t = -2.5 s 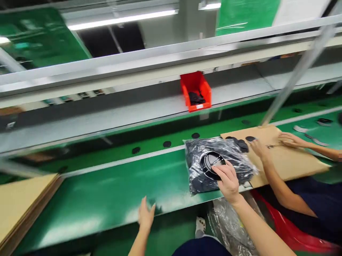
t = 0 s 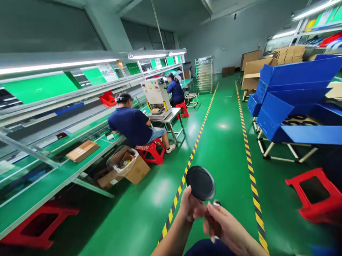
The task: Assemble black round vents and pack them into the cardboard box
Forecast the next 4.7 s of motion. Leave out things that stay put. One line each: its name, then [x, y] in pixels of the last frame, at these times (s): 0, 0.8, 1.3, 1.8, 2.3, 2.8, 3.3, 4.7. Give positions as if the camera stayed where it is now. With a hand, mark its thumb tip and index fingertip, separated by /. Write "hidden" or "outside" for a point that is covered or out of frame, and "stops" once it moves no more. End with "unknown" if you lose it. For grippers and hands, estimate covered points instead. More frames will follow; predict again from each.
black round vent grille: [200, 183] [216, 109] [223, 93] [223, 84] [226, 76] [236, 70] [248, 65] [298, 60]
left hand: [191, 187]/[199, 178] [210, 103]/[217, 104] [219, 88]/[224, 90] [219, 81]/[222, 82] [224, 74]/[227, 75] [235, 67]/[238, 68] [247, 62]/[250, 63] [300, 56]/[301, 57]
right hand: [210, 202]/[201, 211] [230, 105]/[227, 109] unknown

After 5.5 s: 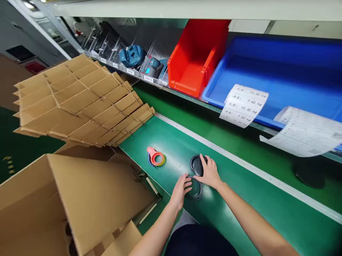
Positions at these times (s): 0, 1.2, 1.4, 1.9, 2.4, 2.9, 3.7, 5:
black round vent grille: [309, 174] [280, 162] [234, 175] [224, 231] [230, 249] [215, 237] [190, 224] [190, 185]
left hand: [183, 174]/[188, 175] [227, 202]/[215, 194] [251, 207]/[234, 185] [228, 254]/[240, 235] outside outside/[236, 255] [173, 233]/[193, 226] [172, 222]/[173, 221]
right hand: [195, 176]/[201, 155] [292, 164]/[300, 174] [262, 189]/[261, 193] outside/[243, 248] outside outside/[230, 248] [203, 245]/[189, 233] [182, 195]/[182, 179]

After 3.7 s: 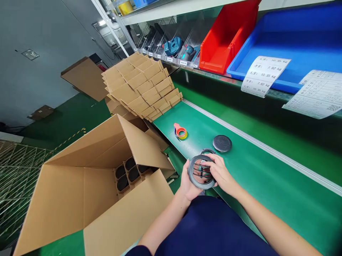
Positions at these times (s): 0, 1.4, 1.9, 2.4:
black round vent grille: [203, 172] [203, 151] [205, 165] [82, 220]
black plastic vent ring: [208, 154] hidden [213, 164] [87, 220]
left hand: [190, 160]/[205, 161] [188, 173]/[189, 173] [222, 174]/[213, 152] [100, 216]/[73, 216]
right hand: [211, 168]/[201, 165] [198, 157]/[200, 147] unknown

